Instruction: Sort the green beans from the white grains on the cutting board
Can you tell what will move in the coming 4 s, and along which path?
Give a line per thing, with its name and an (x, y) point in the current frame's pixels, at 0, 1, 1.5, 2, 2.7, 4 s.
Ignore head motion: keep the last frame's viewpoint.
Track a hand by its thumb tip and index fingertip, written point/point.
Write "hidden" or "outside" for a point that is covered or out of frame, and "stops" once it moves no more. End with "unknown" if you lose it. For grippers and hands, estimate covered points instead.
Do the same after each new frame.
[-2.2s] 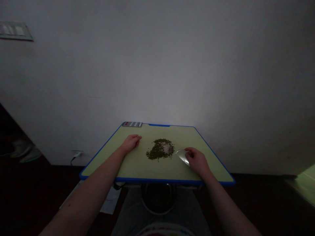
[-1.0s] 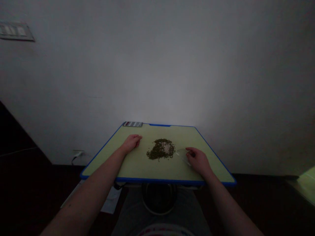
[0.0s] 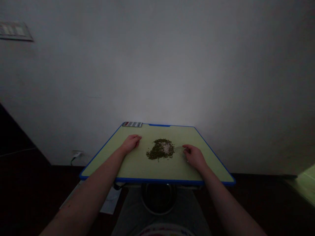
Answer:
clear plastic scraper: (181, 152) (181, 152) (180, 155) (179, 155) (180, 153) (178, 159)
right hand: (185, 151)/(183, 146) (186, 150)/(184, 146) (185, 153)/(182, 149) (185, 153)/(182, 149) (185, 152)/(182, 148) (184, 157)/(180, 152)

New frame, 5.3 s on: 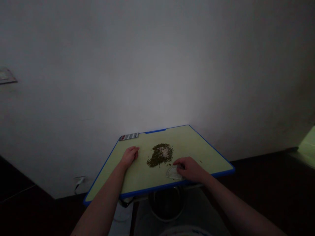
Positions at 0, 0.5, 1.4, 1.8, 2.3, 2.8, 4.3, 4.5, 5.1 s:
clear plastic scraper: (173, 172) (170, 173) (178, 156) (177, 156) (177, 157) (175, 163) (173, 165) (169, 166) (169, 175)
right hand: (180, 170)/(174, 166) (177, 168)/(170, 165) (183, 154)/(179, 150) (183, 153)/(178, 150) (182, 155)/(177, 152) (181, 161)/(175, 157) (177, 162)/(171, 158) (174, 163)/(168, 160) (175, 172)/(169, 168)

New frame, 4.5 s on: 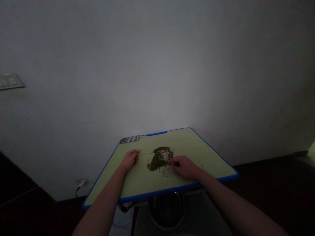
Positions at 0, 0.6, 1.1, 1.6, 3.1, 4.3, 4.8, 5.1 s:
clear plastic scraper: (168, 170) (169, 180) (169, 170) (173, 165) (173, 173) (185, 159) (181, 162) (180, 163)
small cluster of green beans: hidden hidden (167, 170) (167, 170) (166, 182) stops
right hand: (174, 167)/(168, 163) (174, 176)/(168, 172) (176, 169)/(171, 165) (178, 163)/(174, 160) (180, 170)/(174, 168) (188, 157)/(186, 152) (185, 159)/(181, 155) (184, 160)/(180, 156)

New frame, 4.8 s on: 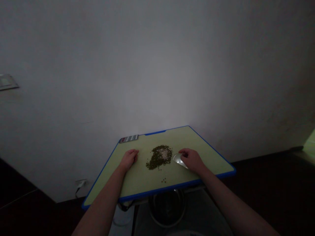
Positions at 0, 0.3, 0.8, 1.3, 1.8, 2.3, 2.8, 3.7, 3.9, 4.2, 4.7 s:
clear plastic scraper: (179, 160) (178, 161) (177, 159) (176, 160) (178, 158) (181, 155) (177, 162) (172, 171) (172, 172) (172, 176) (172, 178)
right hand: (183, 156)/(179, 153) (182, 158)/(178, 155) (182, 158)/(178, 154) (180, 159)/(176, 155) (183, 157)/(180, 154) (184, 155)/(182, 152) (181, 158)/(177, 154) (179, 168)/(172, 165) (179, 169)/(172, 167) (179, 171)/(172, 170) (178, 174)/(171, 172)

